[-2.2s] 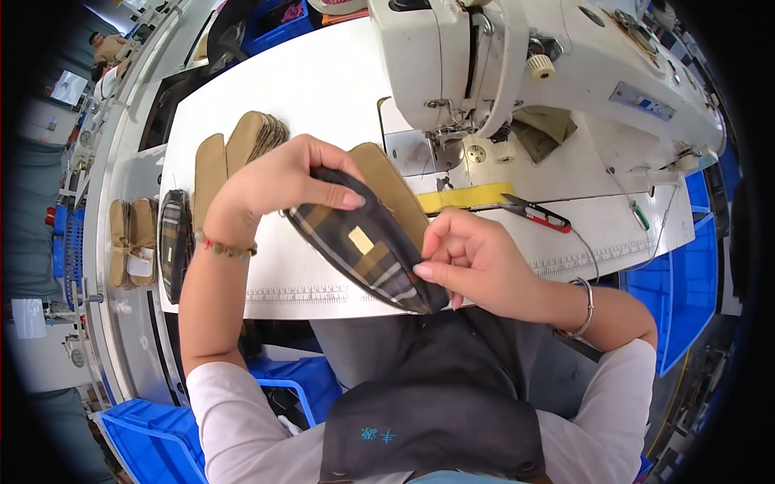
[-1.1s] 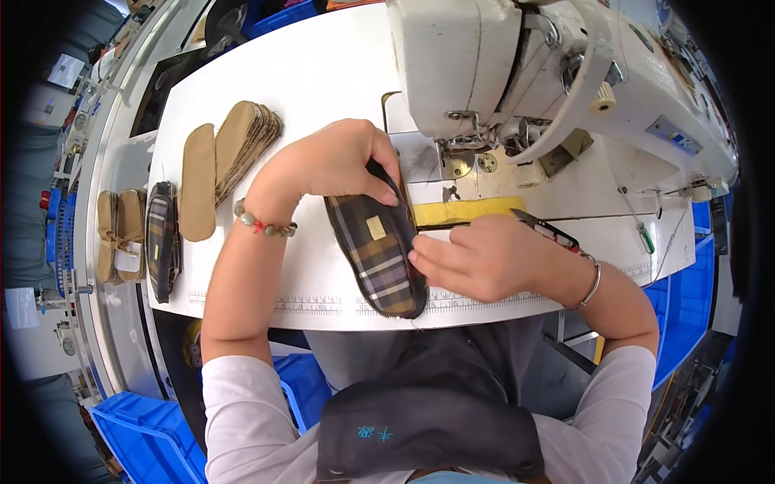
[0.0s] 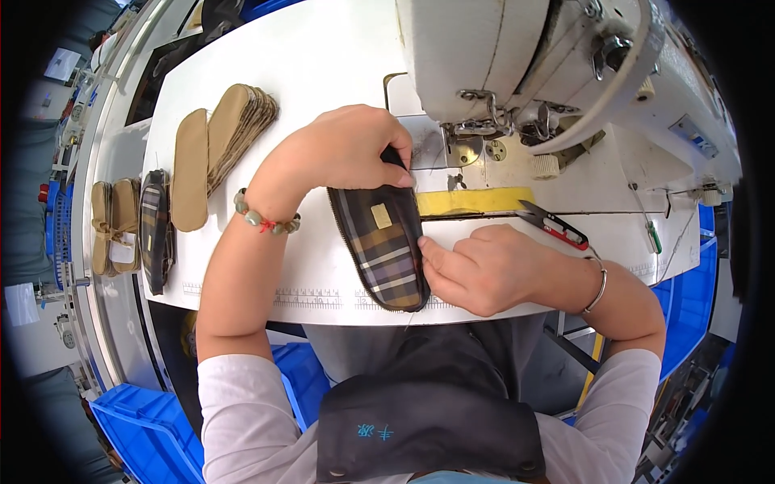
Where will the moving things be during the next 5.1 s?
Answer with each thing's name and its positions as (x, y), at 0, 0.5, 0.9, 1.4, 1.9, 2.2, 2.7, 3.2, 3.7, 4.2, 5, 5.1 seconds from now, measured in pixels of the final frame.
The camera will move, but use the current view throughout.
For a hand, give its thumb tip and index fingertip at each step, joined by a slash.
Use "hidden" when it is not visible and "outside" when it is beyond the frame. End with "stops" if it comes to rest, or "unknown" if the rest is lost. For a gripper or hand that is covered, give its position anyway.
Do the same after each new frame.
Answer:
dark plaid zippered pouch: (379, 225) (379, 225) (381, 218) (412, 165) (415, 158) (410, 149) (414, 128) (407, 120) (407, 118) (412, 133) (420, 142) (418, 141)
left hand: (399, 182)/(392, 164) (401, 180)/(393, 161) (403, 176)/(399, 159) (439, 122)/(458, 82) (433, 105)/(447, 73) (437, 90)/(450, 60) (429, 215)/(443, 164) (433, 212)/(455, 176) (438, 191)/(457, 173) (426, 223)/(448, 187) (419, 221)/(434, 191) (416, 225)/(431, 191)
right hand: (450, 274)/(437, 262) (451, 277)/(436, 264) (447, 271)/(434, 255) (478, 216)/(478, 211) (477, 210)/(481, 209) (472, 199)/(472, 195) (473, 194)/(472, 188) (464, 198)/(477, 192) (474, 200)/(482, 200) (469, 212)/(473, 213) (459, 237)/(461, 226) (459, 238)/(456, 221)

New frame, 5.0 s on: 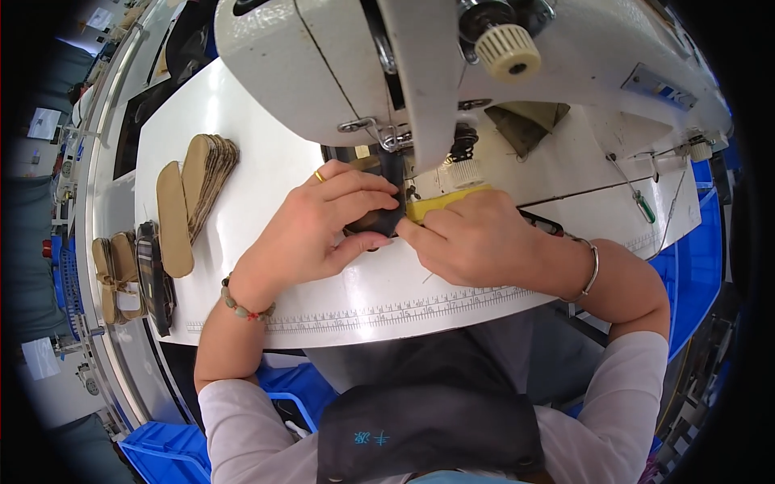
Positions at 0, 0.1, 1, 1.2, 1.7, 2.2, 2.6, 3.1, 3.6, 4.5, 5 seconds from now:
dark plaid zippered pouch: (369, 160) (369, 159) (364, 158) (365, 157) (393, 177) (382, 176) (390, 176) (394, 176) (390, 161) (299, 127) (285, 131)
left hand: (382, 238)/(390, 206) (380, 242)/(389, 206) (387, 238)/(401, 213) (390, 235)/(404, 210) (382, 191)/(395, 169) (377, 191)/(388, 166) (378, 181)/(388, 166) (377, 181)/(389, 168) (377, 164)/(385, 150) (382, 162)/(378, 148) (376, 162)/(373, 151)
right hand: (426, 246)/(425, 235) (426, 247)/(421, 230) (431, 241)/(434, 236) (433, 240)/(433, 235) (429, 203)/(429, 198) (433, 200)/(419, 192) (434, 203)/(430, 200) (436, 194)/(434, 191) (430, 188)/(425, 178) (432, 190)/(429, 181) (430, 190)/(421, 183)

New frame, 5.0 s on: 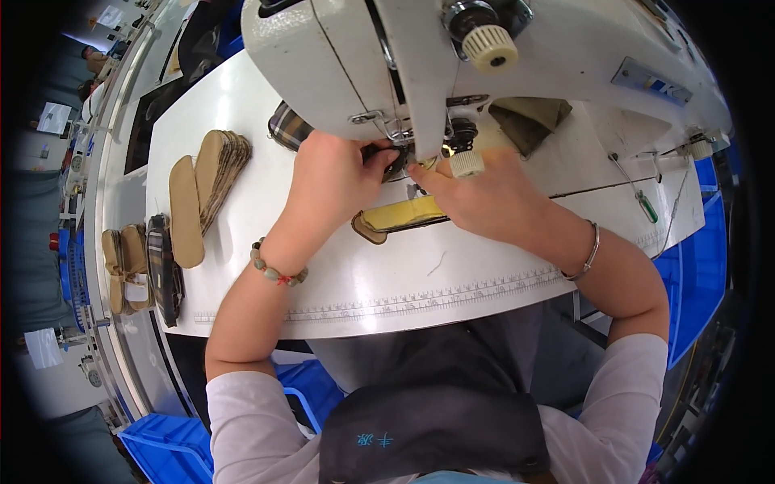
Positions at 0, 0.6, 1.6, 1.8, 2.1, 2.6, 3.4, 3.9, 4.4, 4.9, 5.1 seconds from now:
dark plaid zippered pouch: (298, 128) (298, 136) (283, 192) (307, 173) (276, 191) (337, 251) (298, 204) (289, 189) (308, 174) (296, 182) (289, 196)
tan oval fabric panel: hidden hidden (281, 179) (281, 174) (381, 193) (386, 202) (286, 191) (281, 175) (285, 164) (278, 176) hidden
left hand: (385, 160)/(382, 149) (390, 158)/(382, 141) (400, 174)/(381, 157) (396, 192)/(381, 157) (373, 170)/(387, 149) (382, 179)/(391, 170) (387, 199)/(402, 172) (391, 207)/(396, 177) (373, 197)/(402, 174) (384, 191)/(401, 164) (388, 187)/(400, 161)
right hand: (437, 188)/(428, 181) (441, 192)/(409, 168) (440, 178)/(417, 161) (441, 179)/(425, 164) (429, 190)/(408, 178) (427, 187)/(419, 178) (439, 222)/(446, 222) (439, 207)/(438, 202) (434, 209)/(414, 191) (435, 197)/(425, 188) (437, 191)/(430, 185)

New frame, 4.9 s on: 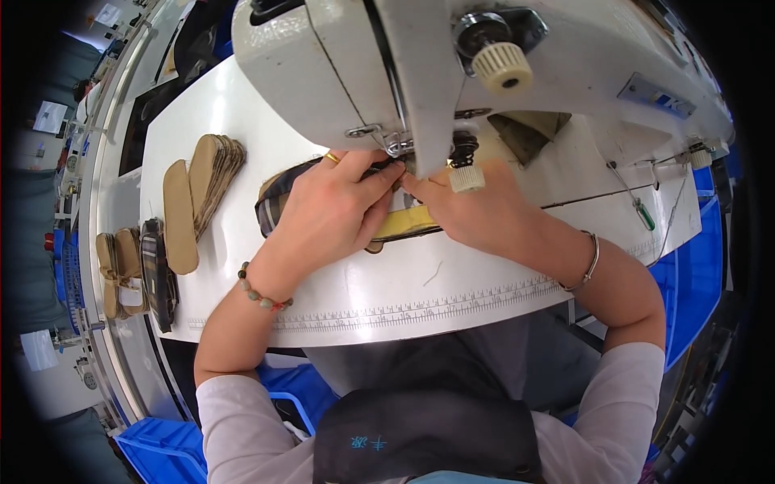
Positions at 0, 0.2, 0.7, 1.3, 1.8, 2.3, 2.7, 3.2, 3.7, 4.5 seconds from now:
dark plaid zippered pouch: (291, 188) (284, 202) (289, 202) (375, 167) (359, 260) (359, 260) (357, 253) (346, 257) (362, 261) (362, 255)
tan oval fabric panel: (272, 181) hidden hidden hidden hidden (389, 243) (385, 225) (379, 226) (393, 220) (377, 172)
left hand: (380, 198)/(398, 171) (384, 194)/(396, 167) (376, 192)/(393, 173) (390, 188)/(399, 164) (378, 185)/(392, 163) (386, 218)/(402, 204) (373, 194)/(388, 172) (373, 200)/(388, 182) (381, 203)/(394, 185) (375, 216)/(391, 200)
right hand: (431, 204)/(422, 195) (433, 198)/(427, 192) (430, 201)/(412, 191) (431, 199)/(418, 193) (435, 188)/(409, 171) (436, 194)/(428, 184) (432, 205)/(407, 188) (420, 216)/(414, 208) (427, 210)/(422, 205) (420, 242)/(420, 236)

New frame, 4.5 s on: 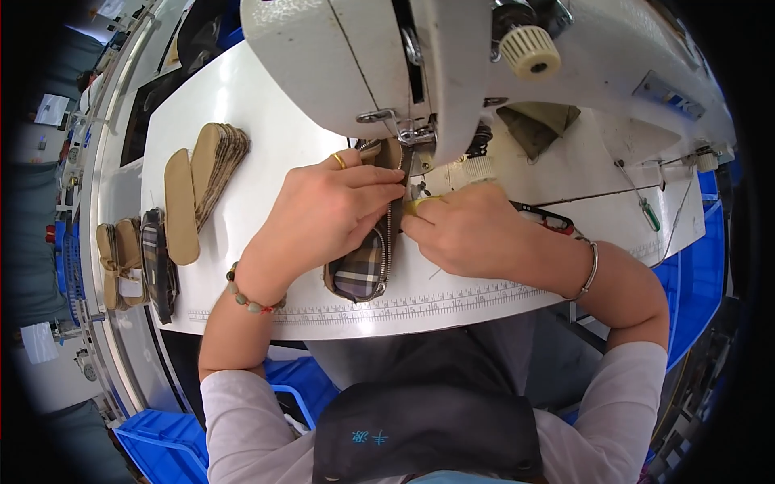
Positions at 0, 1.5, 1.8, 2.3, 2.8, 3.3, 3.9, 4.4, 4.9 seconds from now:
dark plaid zippered pouch: (366, 248) (342, 224) (348, 205) (355, 195) (353, 194) (352, 196) (357, 226) (374, 233) (370, 247)
tan oval fabric panel: (383, 163) (389, 224) (391, 207) (390, 202) (391, 203) (389, 205) (395, 215) stops
left hand: (380, 208)/(396, 192) (370, 237)/(389, 215) (389, 251)/(409, 229) (389, 250)/(398, 235) (387, 248)/(402, 236) (378, 235)/(393, 217) (374, 215)/(367, 190) (407, 253)/(399, 230) (391, 280)/(384, 264)
right hand: (425, 236)/(425, 229) (445, 249)/(425, 225) (436, 292)/(448, 263) (430, 296)/(442, 265) (434, 263)/(444, 247) (429, 222)/(435, 215) (429, 221)/(434, 211) (409, 263)/(416, 254) (417, 268)/(425, 263)

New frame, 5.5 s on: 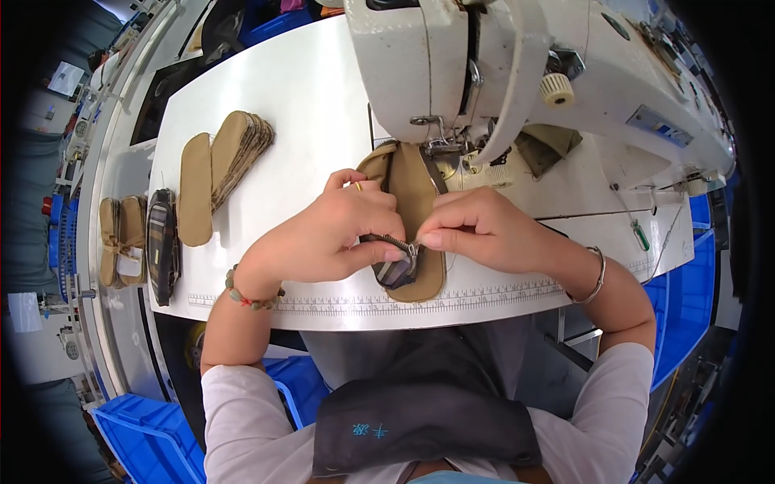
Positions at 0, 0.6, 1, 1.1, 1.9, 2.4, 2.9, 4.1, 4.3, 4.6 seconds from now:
dark plaid zippered pouch: (390, 242) (399, 250) (372, 247) (370, 243) (377, 201) (368, 194) (374, 196) (364, 188) (349, 160) (354, 154)
tan oval fabric panel: (414, 208) (414, 208) (414, 214) (411, 212) (402, 177) (406, 197) (413, 197) (406, 181) (402, 174) (407, 182)
left hand: (393, 262)/(392, 255) (414, 241)/(406, 237) (385, 248)/(365, 253) (380, 247)/(357, 256) (387, 218)/(409, 205) (404, 253)/(421, 233) (418, 259)/(432, 232) (396, 238)/(430, 201) (373, 218)/(415, 179) (379, 202)/(393, 188)
right hand: (428, 249)/(426, 245) (423, 288)/(433, 272) (446, 243)/(434, 233) (445, 250)/(432, 235) (425, 269)/(414, 253) (443, 289)/(444, 269) (454, 302)/(453, 281) (443, 247)/(441, 225) (446, 243)/(440, 222) (449, 242)/(438, 221)

